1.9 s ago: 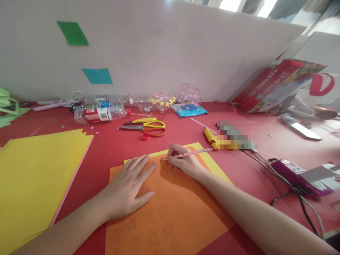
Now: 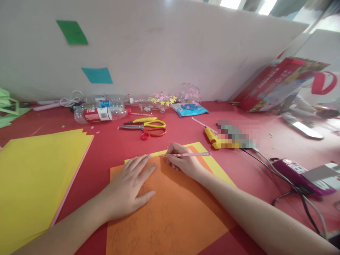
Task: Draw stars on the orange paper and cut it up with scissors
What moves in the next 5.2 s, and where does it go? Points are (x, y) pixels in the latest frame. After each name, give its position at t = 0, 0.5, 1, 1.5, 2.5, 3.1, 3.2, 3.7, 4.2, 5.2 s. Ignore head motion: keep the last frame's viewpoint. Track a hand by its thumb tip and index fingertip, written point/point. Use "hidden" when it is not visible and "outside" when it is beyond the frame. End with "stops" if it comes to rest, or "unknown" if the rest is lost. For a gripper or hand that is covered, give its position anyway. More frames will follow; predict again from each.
pink pencil: (186, 154) (190, 154) (190, 154) (186, 158) (191, 156) (187, 158) (186, 158) (192, 158) (188, 157) (187, 157)
right hand: (168, 157)/(170, 157) (172, 158)/(174, 159) (172, 159)/(174, 159) (167, 159)/(169, 161) (171, 158)/(173, 159) (170, 162)/(172, 163) (169, 162)/(172, 163) (172, 163)/(171, 161) (168, 164)/(172, 164) (170, 161)/(172, 161)

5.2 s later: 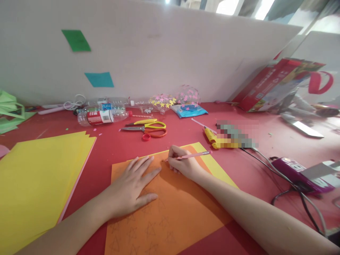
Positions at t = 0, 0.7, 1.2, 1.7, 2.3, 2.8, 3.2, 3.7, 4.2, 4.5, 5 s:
pink pencil: (187, 157) (189, 155) (186, 159) (189, 161) (190, 161) (188, 164) (188, 160) (188, 160) (192, 153) (191, 165) (191, 167)
right hand: (170, 161)/(172, 161) (173, 163)/(176, 162) (168, 164)/(171, 165) (171, 163)/(174, 163) (172, 163)/(176, 163) (171, 168)/(174, 168) (170, 165)/(173, 165) (170, 166)/(173, 166) (170, 155)/(173, 160) (172, 171)/(170, 169) (172, 174)/(173, 173)

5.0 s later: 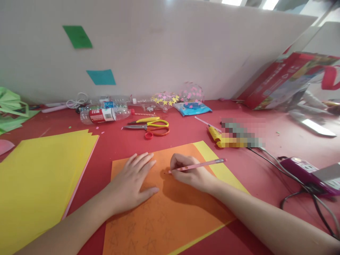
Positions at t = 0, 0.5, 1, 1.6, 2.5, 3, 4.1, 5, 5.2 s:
pink pencil: (195, 166) (194, 164) (194, 163) (195, 159) (193, 166) (192, 167) (196, 167) (194, 172) (198, 158)
right hand: (175, 173)/(177, 172) (174, 172)/(176, 173) (173, 168)/(175, 168) (175, 169)/(180, 168) (173, 172)/(177, 172) (172, 171)/(176, 171) (175, 171)/(179, 170) (174, 174)/(177, 174) (173, 161)/(177, 165)

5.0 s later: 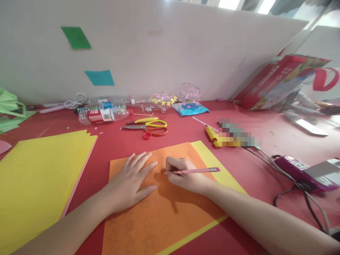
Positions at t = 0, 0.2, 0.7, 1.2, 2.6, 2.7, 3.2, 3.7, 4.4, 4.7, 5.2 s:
pink pencil: (191, 171) (195, 157) (190, 169) (190, 169) (193, 165) (192, 165) (190, 170) (188, 172) (193, 169) (194, 174) (192, 178)
orange paper sheet: (160, 193) (159, 191) (153, 189) (153, 188) (153, 188) hidden hidden hidden hidden (154, 189) (151, 186)
right hand: (172, 173)/(175, 173) (171, 160)/(175, 165) (170, 178)/(172, 178) (169, 178)/(172, 179) (174, 177)/(176, 175) (174, 177)/(177, 175) (168, 177)/(172, 177) (167, 176)/(170, 178) (173, 175)/(175, 173) (173, 178)/(175, 177) (170, 182)/(173, 182)

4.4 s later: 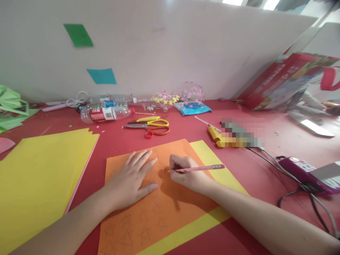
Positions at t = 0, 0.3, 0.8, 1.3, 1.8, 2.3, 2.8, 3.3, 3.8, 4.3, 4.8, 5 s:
pink pencil: (195, 169) (196, 174) (194, 178) (199, 163) (192, 173) (191, 173) (192, 171) (194, 169) (192, 172) (190, 176) (194, 174) (195, 173)
orange paper sheet: hidden (155, 188) (153, 185) (151, 182) stops
right hand: (175, 174)/(177, 173) (175, 177)/(177, 177) (171, 181)/(175, 182) (171, 166)/(175, 166) (171, 182)/(173, 182) (170, 179)/(172, 179) (170, 177)/(173, 177) (174, 180)/(177, 179) (171, 182)/(174, 180) (166, 182)/(170, 182) (173, 179)/(176, 179) (174, 179)/(177, 178)

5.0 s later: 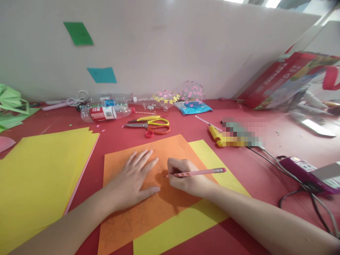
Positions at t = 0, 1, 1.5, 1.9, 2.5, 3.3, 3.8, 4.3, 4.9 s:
pink pencil: (195, 173) (194, 181) (195, 177) (191, 174) (192, 174) (194, 171) (193, 177) (191, 179) (196, 176)
right hand: (174, 178)/(177, 177) (169, 185)/(174, 184) (174, 187)/(172, 184) (171, 188)/(174, 187) (171, 181)/(174, 181) (175, 185)/(178, 183) (169, 187)/(174, 185) (169, 185)/(172, 185) (175, 182)/(177, 181)

